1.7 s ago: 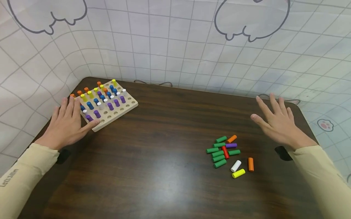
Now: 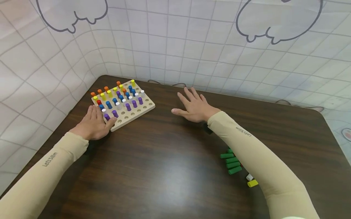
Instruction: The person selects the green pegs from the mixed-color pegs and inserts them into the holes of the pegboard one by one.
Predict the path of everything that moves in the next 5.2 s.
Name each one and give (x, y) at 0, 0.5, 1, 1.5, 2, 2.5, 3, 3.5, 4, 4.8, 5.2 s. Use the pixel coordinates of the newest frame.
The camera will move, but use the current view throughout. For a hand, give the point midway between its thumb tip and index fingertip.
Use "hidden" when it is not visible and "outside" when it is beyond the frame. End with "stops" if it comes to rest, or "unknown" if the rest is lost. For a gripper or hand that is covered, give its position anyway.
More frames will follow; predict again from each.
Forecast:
wooden pegboard with colored pegs: (122, 103) (130, 110) (137, 114) (136, 114) (137, 118) (142, 119) (150, 121) (158, 124) (166, 129) (176, 137) (180, 140)
left hand: (111, 113) (116, 118) (119, 121) unknown

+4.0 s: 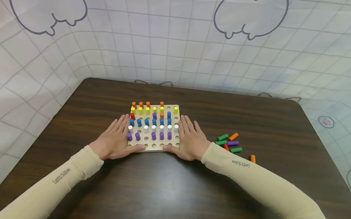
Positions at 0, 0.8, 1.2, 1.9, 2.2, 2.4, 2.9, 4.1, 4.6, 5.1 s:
wooden pegboard with colored pegs: (155, 127) (164, 134) (169, 137) (175, 140) stops
left hand: (138, 132) (147, 137) unknown

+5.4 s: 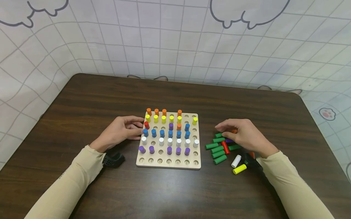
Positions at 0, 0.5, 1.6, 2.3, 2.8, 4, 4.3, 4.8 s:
green peg: (220, 135) (219, 134) (222, 130) (222, 128) (223, 127) (202, 138) (194, 140) (173, 146)
right hand: (218, 131) (217, 133) (219, 128) (220, 127) (219, 125) (201, 134) (193, 137) (175, 143)

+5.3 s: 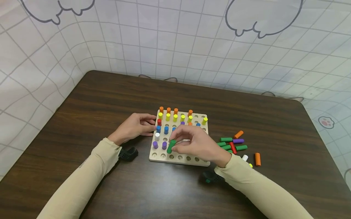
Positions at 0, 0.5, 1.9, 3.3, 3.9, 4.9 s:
green peg: (171, 147) (165, 152) (155, 153) stops
right hand: (172, 143) (165, 149) (154, 151) (158, 153) (178, 147) (220, 125)

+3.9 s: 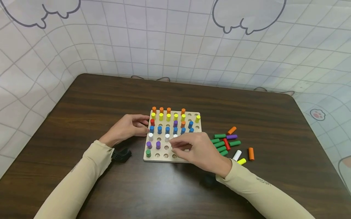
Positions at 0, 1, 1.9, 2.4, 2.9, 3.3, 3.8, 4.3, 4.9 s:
right hand: (171, 146) (212, 123) (216, 126) (215, 132) (215, 133) (216, 134) (215, 135) (215, 132) (216, 130)

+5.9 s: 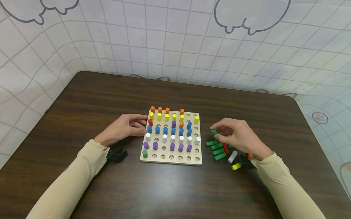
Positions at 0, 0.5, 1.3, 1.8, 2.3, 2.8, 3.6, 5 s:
green peg: (215, 133) (211, 136) (199, 137) (191, 137) (182, 142) (171, 148) (156, 153) (151, 156)
right hand: (212, 133) (209, 136) (197, 135) (190, 137) (182, 142) (171, 147) (156, 152) (151, 155)

